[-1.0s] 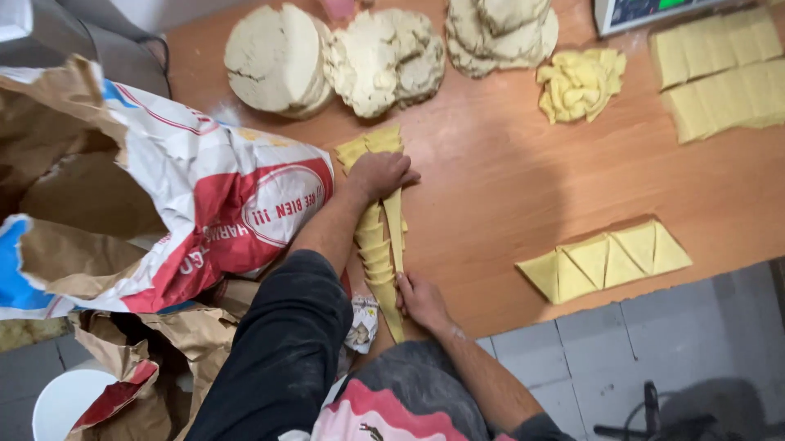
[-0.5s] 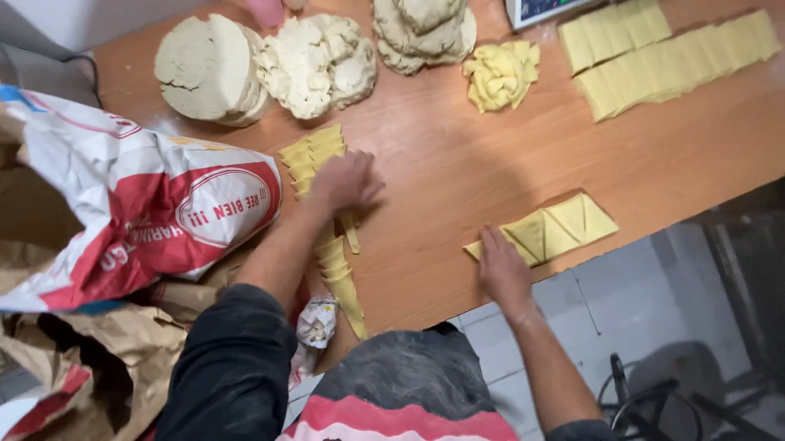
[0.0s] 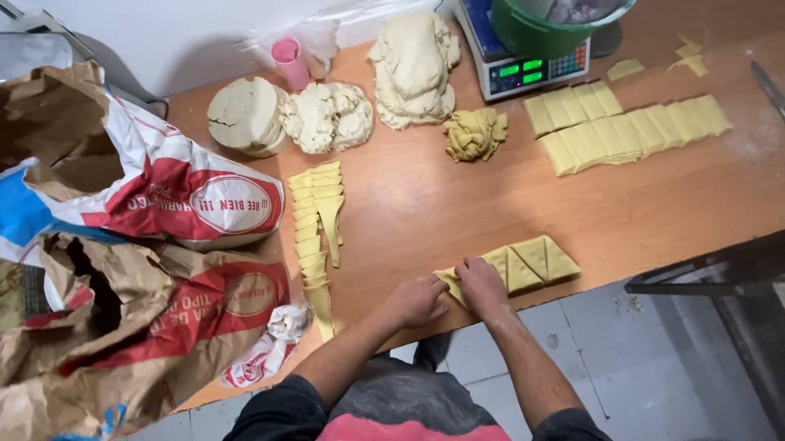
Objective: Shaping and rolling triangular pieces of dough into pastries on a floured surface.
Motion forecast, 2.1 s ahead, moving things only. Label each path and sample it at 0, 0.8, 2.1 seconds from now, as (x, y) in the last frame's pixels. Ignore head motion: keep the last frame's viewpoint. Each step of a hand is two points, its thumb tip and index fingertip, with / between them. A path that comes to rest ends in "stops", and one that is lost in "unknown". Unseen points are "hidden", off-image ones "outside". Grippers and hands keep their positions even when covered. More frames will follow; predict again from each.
yellow dough triangle: (451, 282) (455, 322) (320, 209)
left hand: (442, 309)/(444, 292) (438, 290)/(441, 302) (355, 195)/(342, 190)
right hand: (458, 281)/(462, 273) (445, 296)/(437, 306) (418, 263)/(416, 253)

